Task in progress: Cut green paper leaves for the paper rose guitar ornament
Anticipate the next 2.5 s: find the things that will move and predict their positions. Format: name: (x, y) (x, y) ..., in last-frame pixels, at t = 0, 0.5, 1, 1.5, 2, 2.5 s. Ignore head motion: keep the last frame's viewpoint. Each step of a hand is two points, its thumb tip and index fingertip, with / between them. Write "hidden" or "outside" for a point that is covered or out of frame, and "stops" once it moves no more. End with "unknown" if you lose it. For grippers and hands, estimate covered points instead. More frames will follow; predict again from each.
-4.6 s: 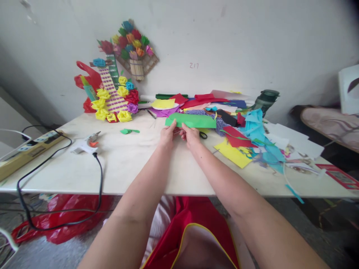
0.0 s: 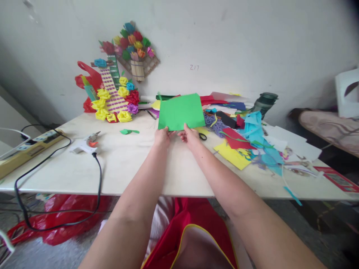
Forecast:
left hand: (169, 127)/(168, 122) (169, 127)/(167, 122) (179, 126)/(177, 125) (177, 126)/(176, 122) (175, 126)/(174, 124) (172, 125)/(169, 122)
right hand: (183, 122)/(182, 130) (181, 125)/(181, 131) (183, 125)/(180, 132) (185, 124)/(184, 130) (189, 123)/(188, 129) (193, 124)/(192, 128)

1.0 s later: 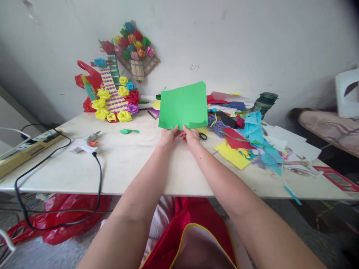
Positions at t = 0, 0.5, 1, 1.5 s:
green paper sheet: (183, 107) (181, 108) (180, 110) (176, 110)
left hand: (179, 126)/(177, 125) (177, 126)/(176, 122) (175, 126)/(174, 123) (172, 125)/(169, 121)
right hand: (183, 125)/(180, 132) (185, 123)/(184, 130) (189, 123)/(188, 128) (194, 124)/(192, 127)

